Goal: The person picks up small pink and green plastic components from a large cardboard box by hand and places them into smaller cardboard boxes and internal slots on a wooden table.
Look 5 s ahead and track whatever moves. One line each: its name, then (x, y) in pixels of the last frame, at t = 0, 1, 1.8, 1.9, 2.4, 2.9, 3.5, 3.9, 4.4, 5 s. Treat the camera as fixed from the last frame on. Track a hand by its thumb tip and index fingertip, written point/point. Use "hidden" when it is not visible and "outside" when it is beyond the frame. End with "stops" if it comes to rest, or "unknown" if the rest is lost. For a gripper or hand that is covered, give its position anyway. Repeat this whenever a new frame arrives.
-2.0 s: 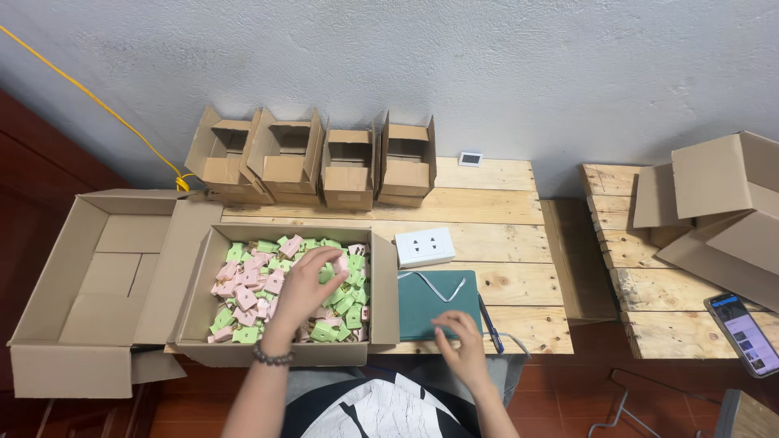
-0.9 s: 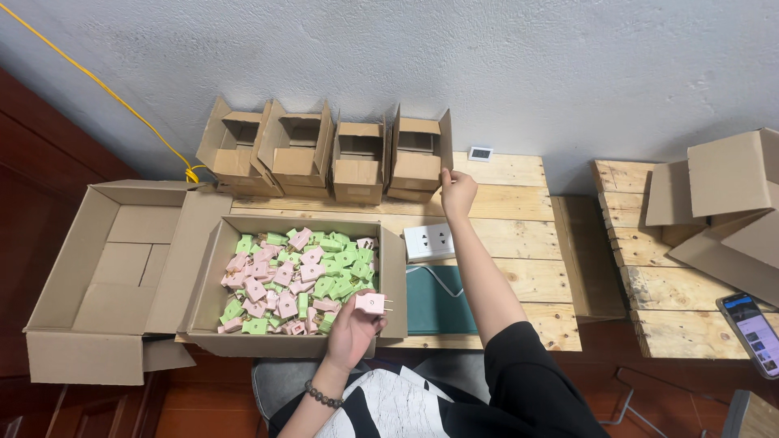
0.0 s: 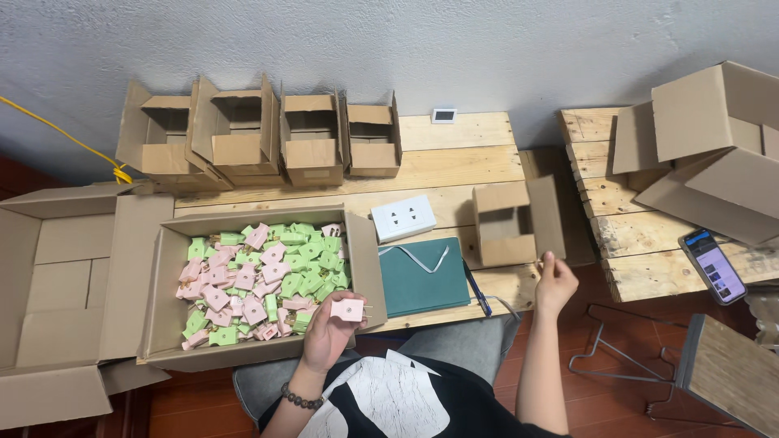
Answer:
pink plastic plug: (348, 310) (414, 320) (415, 315) (416, 316) (420, 319) (412, 319) (416, 330) (414, 325) (416, 320) (418, 318)
small open cardboard box: (509, 224) (501, 250) stops
left hand: (330, 301)/(352, 298) (385, 325)/(408, 311) (400, 317)/(399, 295) (397, 323)/(394, 301) (408, 334)/(400, 306) (408, 336)/(393, 298) (419, 343)/(407, 312) (412, 337)/(405, 311) (416, 344)/(401, 306) (412, 334)/(403, 300)
right hand: (551, 249)/(541, 255) (421, 333)/(432, 290) (415, 336)/(433, 306) (417, 335)/(433, 302) (428, 346)/(434, 299) (420, 347)/(426, 300) (421, 340)/(410, 289) (434, 337)/(429, 294) (434, 336)/(428, 309) (433, 334)/(431, 299)

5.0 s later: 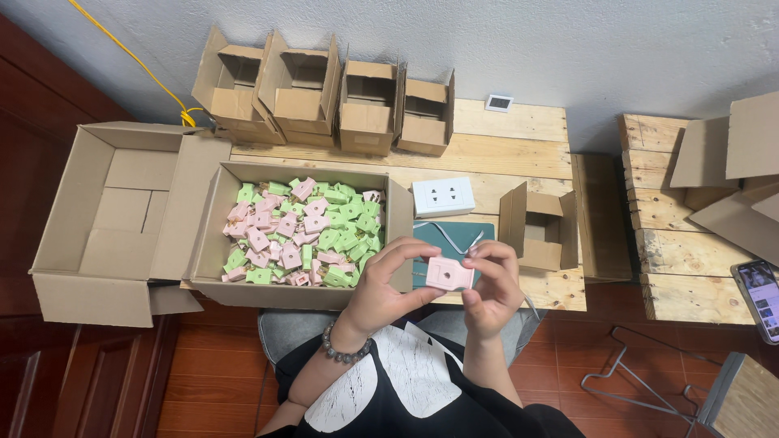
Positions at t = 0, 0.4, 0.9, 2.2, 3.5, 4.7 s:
pink plastic plug: (449, 275) (448, 272) (449, 284) (450, 275) (439, 263) (451, 272)
left hand: (442, 287)/(439, 252) (445, 292)/(436, 254) (452, 296)/(451, 261) (445, 287)/(434, 256) (430, 277)/(431, 245) (443, 291)/(429, 240)
right hand: (461, 293)/(463, 262) (457, 289)/(459, 268) (440, 293)/(433, 251) (476, 289)/(459, 282) (431, 286)/(441, 274) (463, 283)/(467, 260)

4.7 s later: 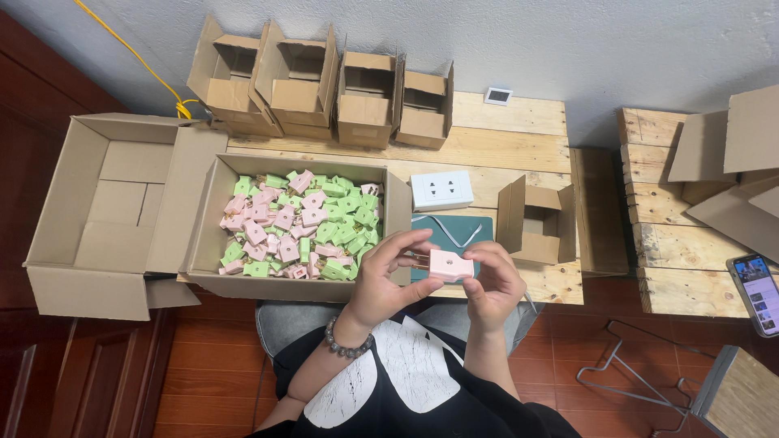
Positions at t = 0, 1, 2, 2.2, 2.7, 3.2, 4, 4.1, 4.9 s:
pink plastic plug: (450, 265) (444, 262) (445, 269) (437, 262) (441, 262) (438, 268) (443, 281) (439, 274) (444, 162)
left hand: (442, 284)/(428, 233) (432, 269)/(433, 260) (437, 288)/(425, 245) (436, 283)/(425, 238) (443, 279)/(444, 240) (434, 277)/(436, 244) (448, 290)/(447, 261) (448, 290)/(444, 259) (454, 177)/(455, 149)
right hand: (462, 277)/(466, 254) (453, 277)/(461, 272) (443, 274)/(462, 250) (443, 279)/(460, 254) (431, 279)/(448, 265) (449, 287)/(460, 262) (436, 283)/(438, 253) (440, 279)/(440, 248) (468, 210)/(478, 194)

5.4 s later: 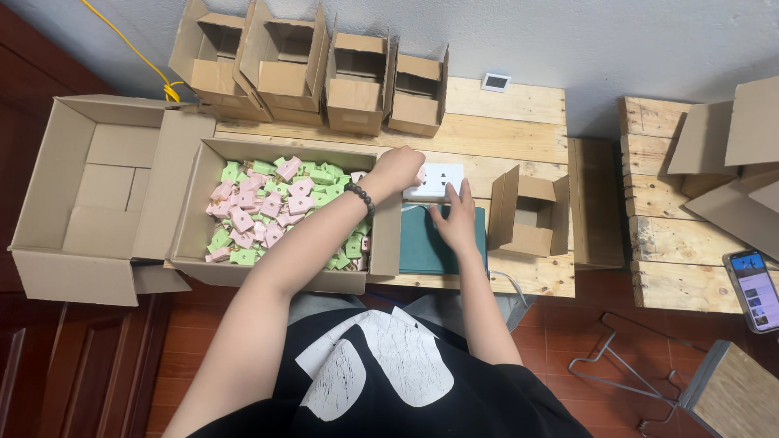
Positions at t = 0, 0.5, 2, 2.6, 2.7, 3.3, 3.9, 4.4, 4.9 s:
pink plastic plug: (421, 174) hidden hidden hidden hidden (450, 154) hidden hidden (445, 173)
left hand: (419, 184)/(414, 171) (435, 180)/(435, 180) (454, 178)/(453, 180) (443, 189)/(443, 176) (444, 190)/(441, 173) (451, 161)/(456, 151) (450, 175)/(452, 178) (455, 183)/(456, 183) (445, 189)/(441, 170)
right hand: (431, 206)/(448, 184) (419, 209)/(434, 184) (415, 208)/(433, 191) (413, 212)/(431, 192) (412, 210)/(430, 189) (413, 210)/(430, 182) (414, 213)/(431, 193) (419, 221)/(432, 201) (414, 210)/(431, 190)

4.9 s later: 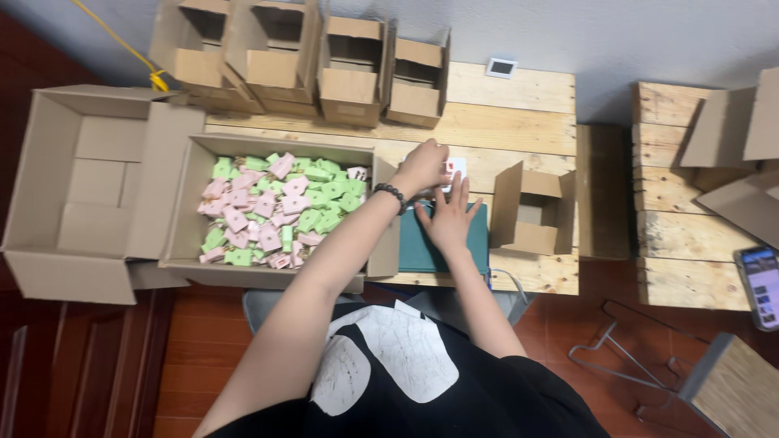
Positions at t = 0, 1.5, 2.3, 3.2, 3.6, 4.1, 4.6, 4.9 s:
pink plastic plug: (447, 168) (532, 223) (515, 229) (536, 184) (537, 176) (518, 232) (513, 197) (505, 197)
left hand: (447, 185)/(442, 164) (535, 236)/(523, 217) (514, 237)/(506, 222) (539, 191)/(526, 177) (539, 188)/(537, 167) (512, 243)/(524, 217) (486, 270)/(500, 253) (481, 269)/(491, 252)
right hand: (414, 207)/(432, 186) (536, 222)/(533, 224) (515, 280)/(528, 233) (515, 270)/(516, 243) (516, 280)/(521, 239) (520, 232)/(525, 219) (514, 195)/(517, 196) (508, 196)/(510, 199)

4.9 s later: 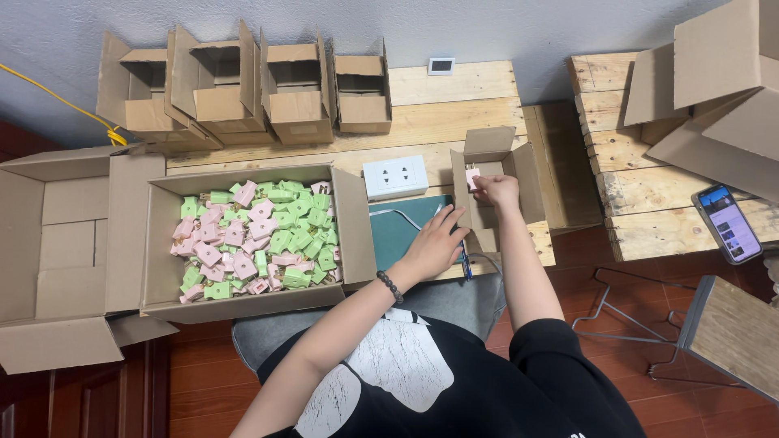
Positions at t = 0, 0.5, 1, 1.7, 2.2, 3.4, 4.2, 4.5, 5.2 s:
pink plastic plug: (472, 179) (471, 176) (470, 176) (471, 179) (466, 174) (448, 179) stops
small open cardboard box: (494, 191) (491, 188) (490, 188) (493, 190) (491, 189) (475, 198) stops
pink plastic plug: (262, 227) (262, 227) (262, 227) (262, 227) (262, 227) (262, 227) (257, 225) (316, 241) (383, 262)
left hand: (459, 249)/(465, 231) (455, 247)/(460, 231) (460, 246)/(467, 229) (463, 246)/(468, 230) (462, 244)/(468, 228) (477, 433)/(500, 429) (264, 238)/(252, 214) (311, 254)/(300, 223) (376, 280)/(362, 251)
right hand: (474, 177)/(477, 180) (470, 176)/(475, 182) (468, 182)/(477, 183) (475, 178)/(469, 168) (467, 183)/(471, 177) (479, 187)/(497, 186) (404, 320)/(397, 302) (391, 281)/(390, 245) (401, 270)/(402, 250)

